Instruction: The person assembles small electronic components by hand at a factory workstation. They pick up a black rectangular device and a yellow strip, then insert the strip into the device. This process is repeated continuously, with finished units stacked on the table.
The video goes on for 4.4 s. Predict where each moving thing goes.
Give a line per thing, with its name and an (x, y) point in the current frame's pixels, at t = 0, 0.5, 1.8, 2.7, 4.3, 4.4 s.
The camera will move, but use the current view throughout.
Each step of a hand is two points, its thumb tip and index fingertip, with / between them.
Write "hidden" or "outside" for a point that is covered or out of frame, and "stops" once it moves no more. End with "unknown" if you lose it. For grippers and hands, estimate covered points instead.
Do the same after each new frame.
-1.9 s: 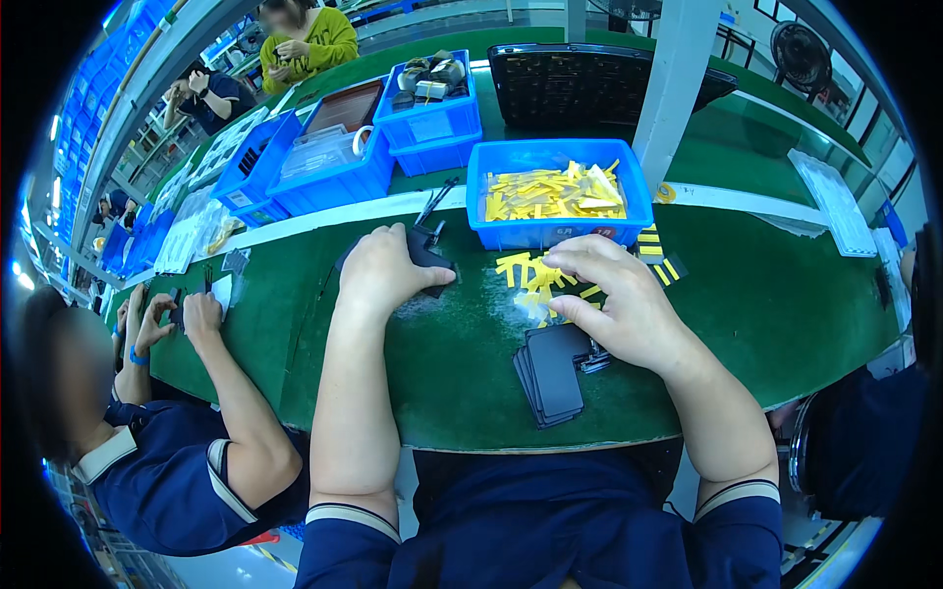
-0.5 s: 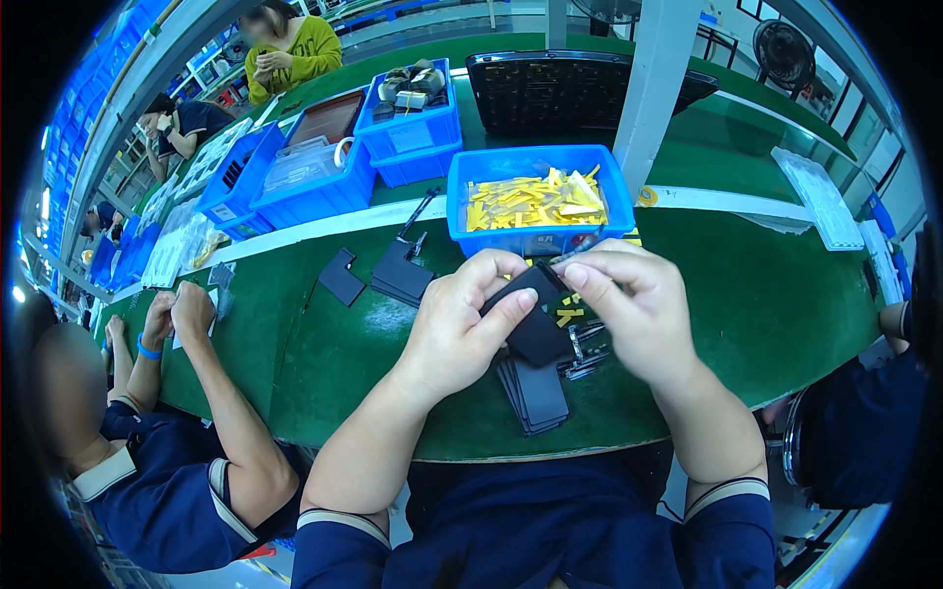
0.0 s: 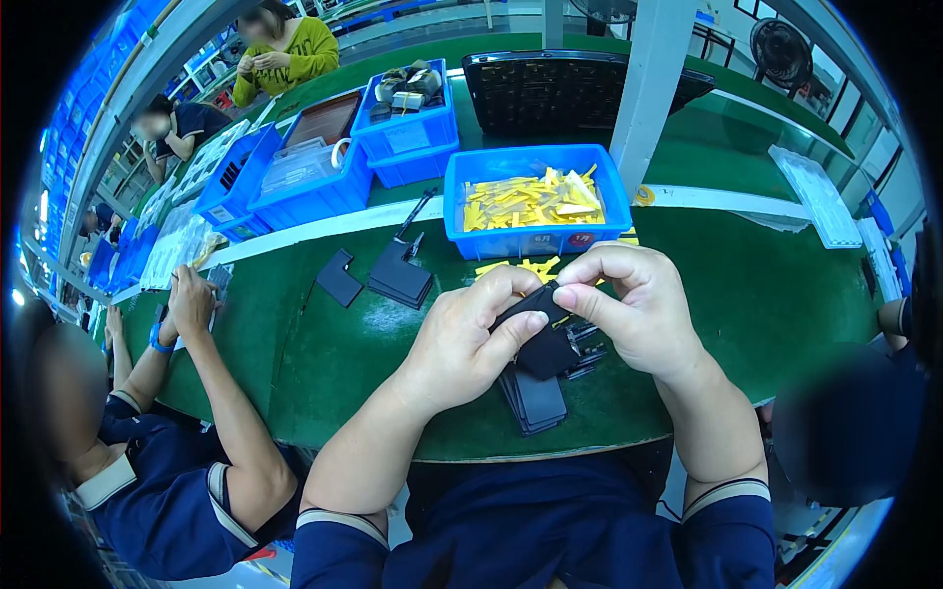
black flat device with flex cable: (539, 333) (542, 337) (541, 331) (537, 311) (549, 315) (550, 314)
left hand: (539, 322)/(533, 297) (540, 324)/(536, 302) (536, 306)/(535, 291) (522, 300)/(514, 243) (528, 305)/(526, 293) (532, 304)/(529, 293)
right hand: (559, 298)/(560, 286) (575, 300)/(569, 286) (551, 318)/(560, 307) (557, 295)/(557, 267) (556, 288)/(552, 277) (556, 289)/(552, 277)

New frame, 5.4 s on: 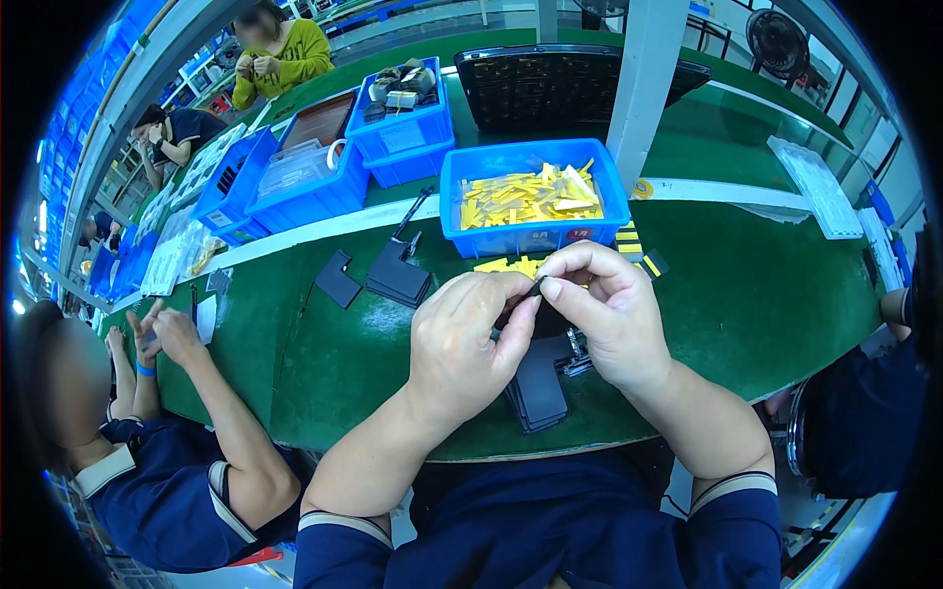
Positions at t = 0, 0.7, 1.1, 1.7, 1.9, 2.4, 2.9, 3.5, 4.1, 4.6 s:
black flat device with flex cable: (547, 311) (549, 314) (552, 314) (545, 316) (541, 315) (547, 312) (540, 317) (529, 320) (523, 316) (334, 268)
left hand: (529, 305)/(523, 291) (522, 301)/(522, 291) (528, 303)/(527, 290) (525, 307)/(524, 291) (523, 307)/(521, 294) (523, 302)/(518, 291) (512, 292)/(506, 289) (515, 286)/(512, 282) (500, 283)/(504, 279) (307, 252)/(313, 255)
right hand: (548, 287)/(540, 275) (550, 286)/(548, 277) (550, 288)/(546, 274) (552, 293)/(546, 283) (548, 296)/(544, 286) (562, 282)/(560, 271) (558, 288)/(552, 256) (560, 285)/(557, 270) (558, 280)/(555, 266) (543, 286)/(537, 248)

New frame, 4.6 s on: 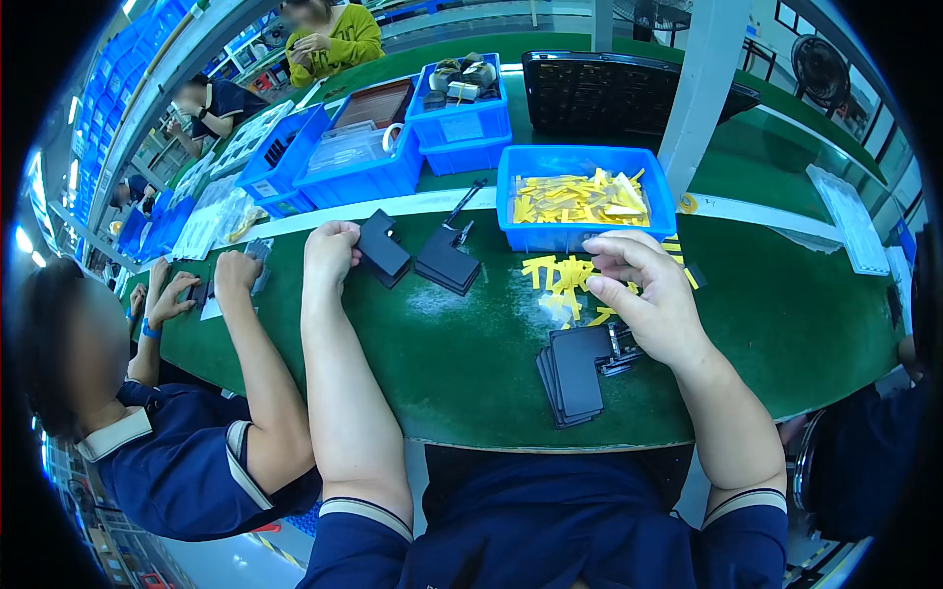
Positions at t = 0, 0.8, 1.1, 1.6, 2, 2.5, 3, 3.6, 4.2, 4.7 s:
black flat device with flex cable: (446, 256) (445, 241) (564, 295) (587, 315) (582, 314) (585, 325) (588, 329) (589, 299) (587, 315) (589, 331)
left hand: (355, 229)/(360, 233) (442, 225)/(428, 214) (559, 281)/(553, 262) (586, 298)/(576, 277) (581, 302)/(572, 284) (583, 312)/(581, 291) (581, 318)/(580, 296) (572, 279)/(573, 271) (583, 290)/(579, 278) (588, 305)/(579, 299)
right hand: (593, 285)/(590, 248) (592, 295)/(588, 265) (620, 276)/(621, 260) (609, 288)/(612, 264) (609, 284)/(601, 276) (609, 297)/(609, 282) (618, 303)/(621, 293) (596, 296)/(605, 282) (599, 302)/(608, 293) (596, 315)/(607, 302)

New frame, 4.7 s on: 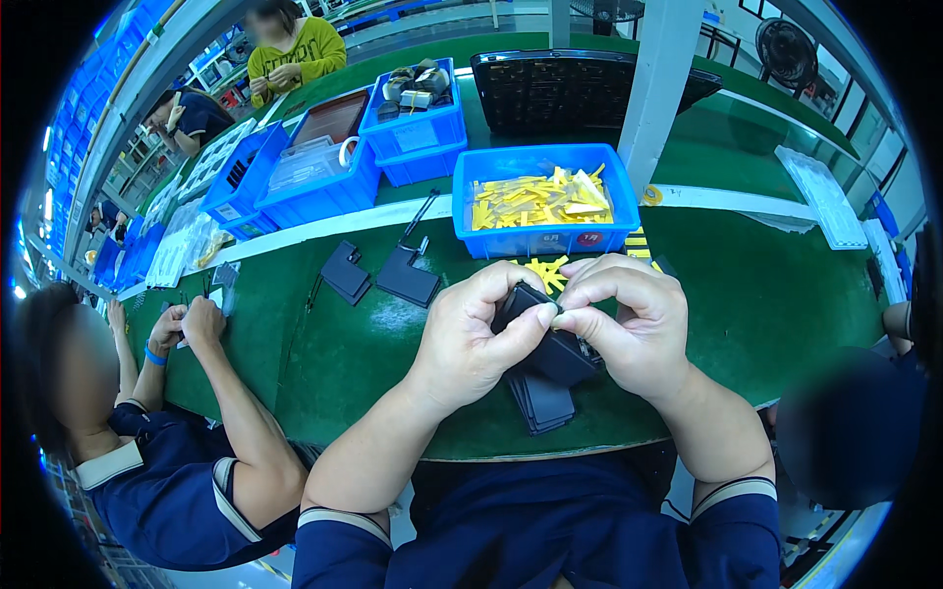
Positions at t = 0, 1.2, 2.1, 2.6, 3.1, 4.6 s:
black flat device with flex cable: (548, 339) (551, 310) stops
left hand: (547, 311)/(539, 305) (551, 309)/(534, 287) (538, 302)/(534, 293) (544, 305)/(541, 290) (535, 304)/(533, 292) (528, 308)/(528, 293)
right hand: (557, 320)/(568, 307) (564, 289)/(558, 275) (561, 291)/(560, 281) (561, 295)/(561, 283) (560, 300)/(560, 287) (573, 287)/(571, 276)

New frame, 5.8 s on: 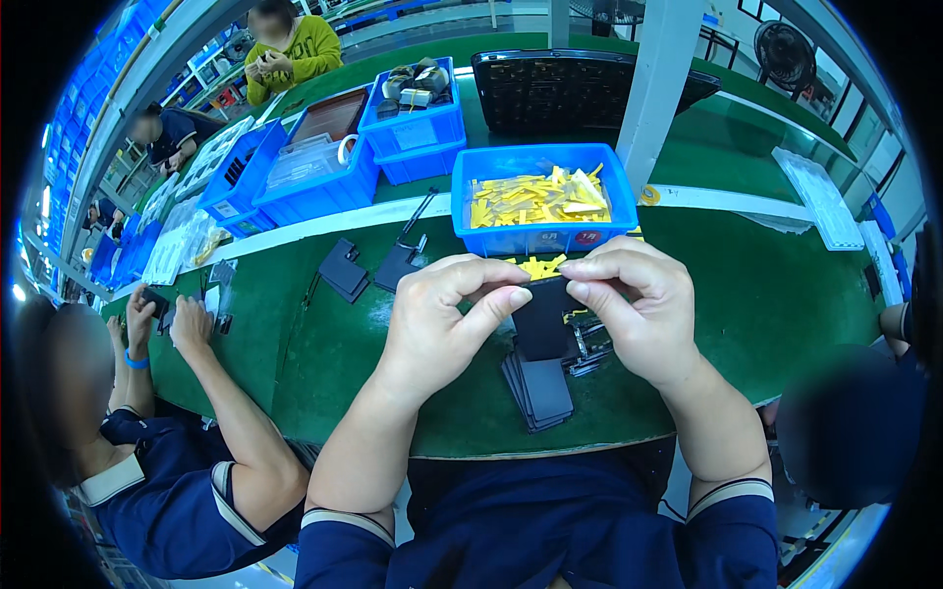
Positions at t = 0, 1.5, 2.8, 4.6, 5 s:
black flat device with flex cable: (542, 317) (341, 258) (345, 265) stops
black flat device with flex cable: (396, 269) (396, 269) (534, 318) (549, 338) (553, 332)
left hand: (520, 292)/(520, 279) (313, 247)/(316, 250) (540, 304)/(537, 281) (542, 319)/(547, 298) (558, 319)/(546, 297)
right hand: (577, 289)/(570, 275) (548, 296)/(541, 252) (570, 287)/(569, 274) (580, 306)/(577, 292) (576, 303)/(578, 292)

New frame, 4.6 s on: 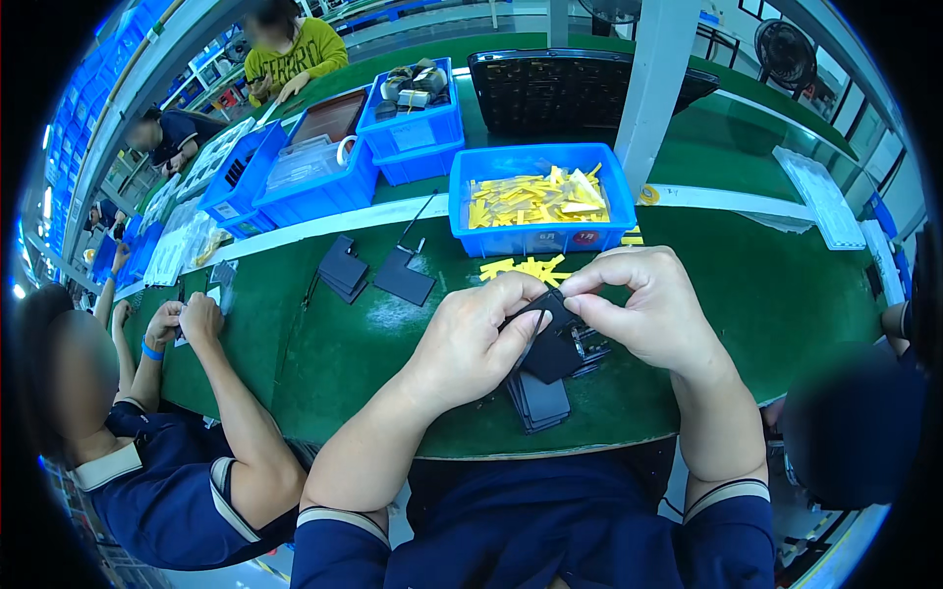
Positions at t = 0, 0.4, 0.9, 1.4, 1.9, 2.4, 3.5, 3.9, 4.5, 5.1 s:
black flat device with flex cable: (544, 337) (549, 330) (541, 303) (540, 327) (540, 352) (547, 311) (550, 323) (551, 322) stops
left hand: (537, 318)/(543, 297) (553, 318)/(542, 296) (530, 286)/(531, 273) (537, 299)/(533, 292) (545, 321)/(545, 317) (538, 305)/(534, 240) (544, 324)/(546, 247) (546, 322)/(542, 256) (530, 304)/(529, 292) (533, 303)/(529, 293)
right hand: (575, 304)/(572, 291) (571, 301)/(573, 291) (555, 295)/(558, 284) (553, 309)/(562, 299) (550, 324)/(559, 314) (551, 298)/(548, 278) (552, 302)/(545, 291) (552, 301)/(548, 290) stops

